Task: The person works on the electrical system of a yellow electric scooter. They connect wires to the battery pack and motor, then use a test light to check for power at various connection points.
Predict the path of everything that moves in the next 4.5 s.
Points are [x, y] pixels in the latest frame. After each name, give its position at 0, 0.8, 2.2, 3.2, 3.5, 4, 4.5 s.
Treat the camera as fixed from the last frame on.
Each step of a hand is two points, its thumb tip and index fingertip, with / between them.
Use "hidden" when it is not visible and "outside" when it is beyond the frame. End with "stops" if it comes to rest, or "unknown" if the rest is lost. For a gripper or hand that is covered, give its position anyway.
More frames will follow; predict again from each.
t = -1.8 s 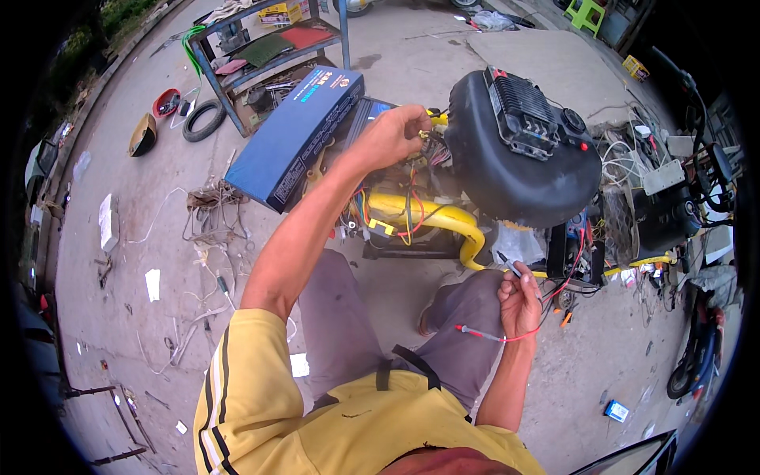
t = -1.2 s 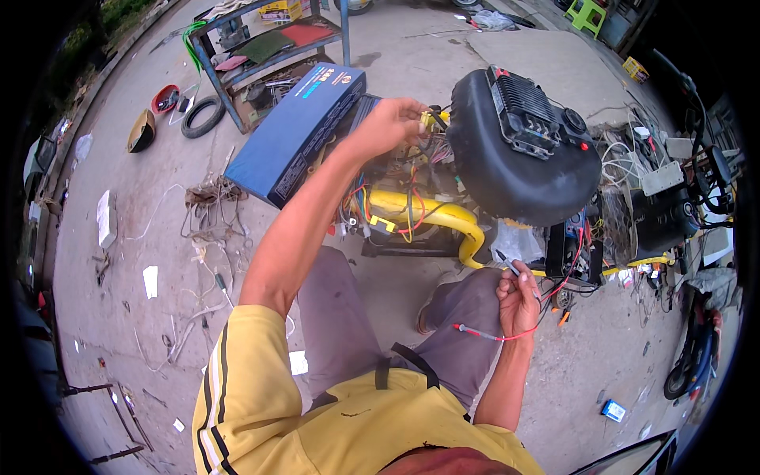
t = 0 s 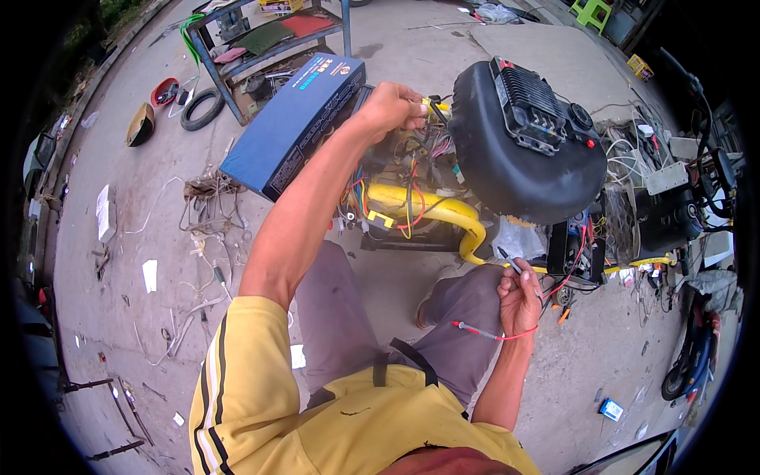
multimeter test probes with red and black leads: [514, 265] [517, 264] [571, 227] [583, 253] stops
left hand: [425, 108]/[421, 105] [428, 108]/[422, 105] [308, 287]/[311, 277] [438, 334]/[447, 327] [458, 344]/[468, 341] [481, 332]/[487, 329] [472, 315]/[470, 310]
right hand: [527, 272]/[518, 259] [529, 270]/[519, 258] [569, 234]/[567, 231] [451, 385]/[450, 386] [379, 410]/[379, 413] [398, 389]/[399, 392] [380, 386]/[382, 391]

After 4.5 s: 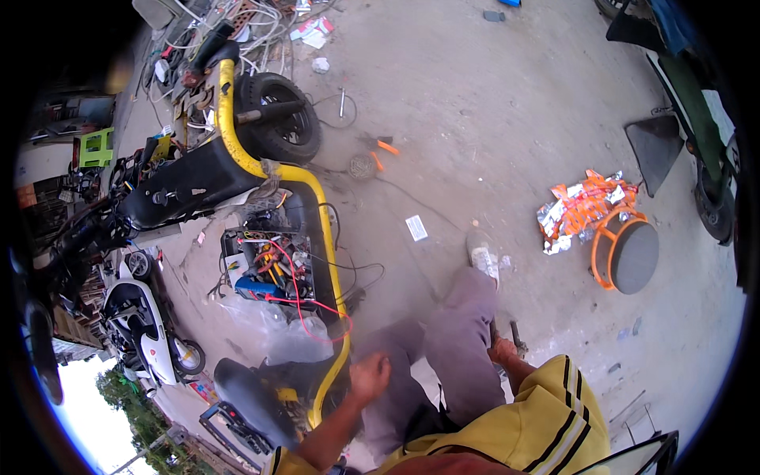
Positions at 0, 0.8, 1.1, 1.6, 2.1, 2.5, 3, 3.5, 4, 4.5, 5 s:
small metal-legged stool with taped seat: [506, 344] [542, 323] [513, 284] [514, 301] [515, 330] stops
multicolored wiring harness with connectors: hidden hidden [142, 172] [142, 172] [142, 172] [142, 172] [165, 154] [171, 158] stops
left hand: [386, 362]/[384, 355] [414, 394]/[409, 385] [457, 367]/[450, 353] [529, 274]/[515, 263] [517, 167]/[506, 177] [218, 161]/[200, 161] [194, 163]/[186, 159] [200, 167]/[190, 167] [197, 166]/[190, 163] [197, 162]/[192, 162] [204, 163]/[192, 162]
right hand: [486, 349]/[496, 334] [531, 327]/[538, 319] [546, 302]/[546, 294] [533, 194]/[526, 191] [261, 96]/[259, 97] [206, 143]/[201, 142] [197, 151]/[199, 155] [190, 148]/[196, 154] [185, 145]/[189, 152] [189, 145]/[188, 151] [204, 158]/[189, 161]

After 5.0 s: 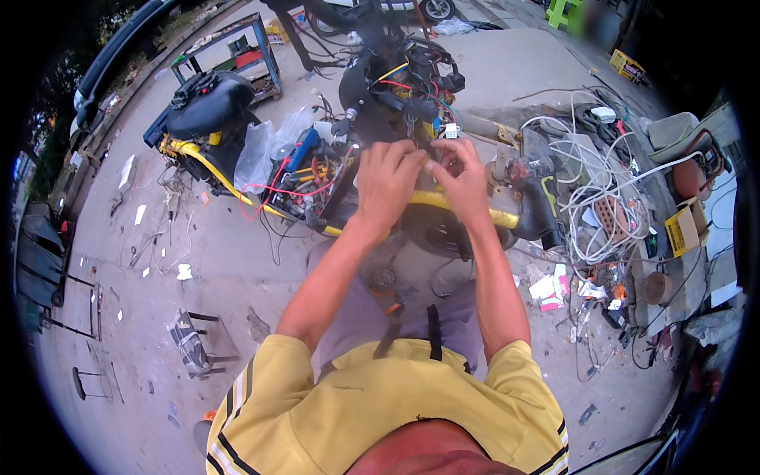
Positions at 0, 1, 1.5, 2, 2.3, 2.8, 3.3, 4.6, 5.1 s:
multicolored wiring harness with connectors: [429, 134] [430, 117] [417, 103] [426, 93] [427, 108] [423, 122] [421, 117] [426, 125] [421, 127]
left hand: [417, 165]/[421, 154] [395, 120]/[405, 103] [387, 96]/[399, 80] [402, 79]/[408, 64] [402, 142]/[400, 125] [406, 152]/[410, 134] [404, 147]/[408, 129] [408, 177]/[425, 154] [391, 167]/[405, 150]
right hand: [427, 164]/[433, 145] [437, 146]/[442, 135] [424, 120]/[433, 104] [434, 103]/[435, 104] [442, 101]/[444, 103] [421, 157]/[422, 137] [415, 145]/[412, 134] [418, 148]/[412, 138] [411, 145]/[410, 135]

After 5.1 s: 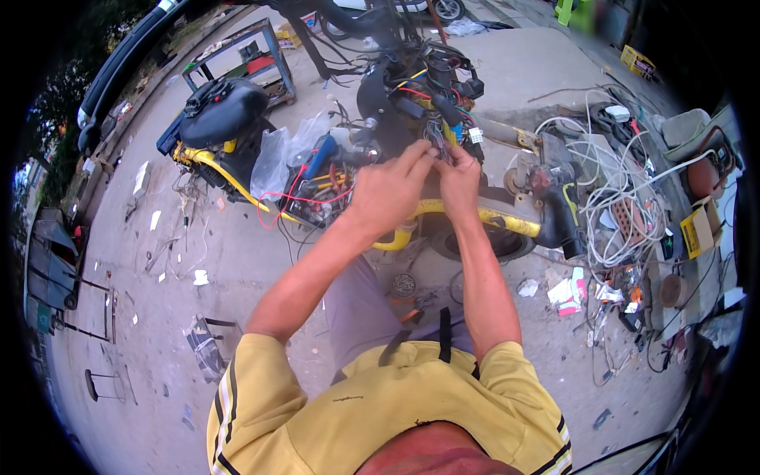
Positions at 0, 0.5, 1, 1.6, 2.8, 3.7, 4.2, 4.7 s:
left hand: [411, 176]/[425, 159] [393, 172]/[407, 161] [402, 175]/[413, 164] [418, 159]/[421, 140] [419, 145]/[414, 138] [416, 147]/[410, 139] [418, 148]/[412, 144] [424, 152]/[415, 151]

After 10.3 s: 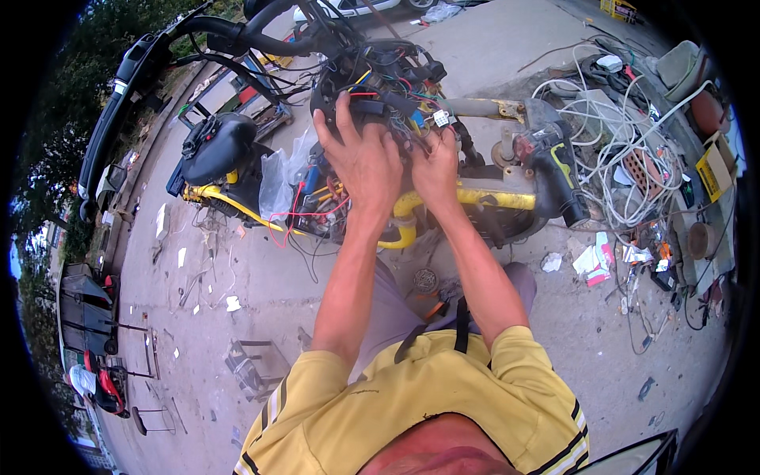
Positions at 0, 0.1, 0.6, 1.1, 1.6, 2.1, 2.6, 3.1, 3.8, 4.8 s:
left hand: [386, 138]/[382, 134] [384, 138]/[381, 134] [399, 146]/[385, 135] [396, 141]/[386, 139] [392, 142]/[386, 136] [379, 167]/[384, 147] [392, 156]/[416, 140] [380, 155]/[412, 138] [376, 168]/[398, 152] [386, 163]/[398, 150]
right hand: [410, 146]/[413, 132] [413, 147]/[415, 135] [420, 151]/[424, 141] [420, 152]/[422, 139] [411, 158]/[410, 149] stops

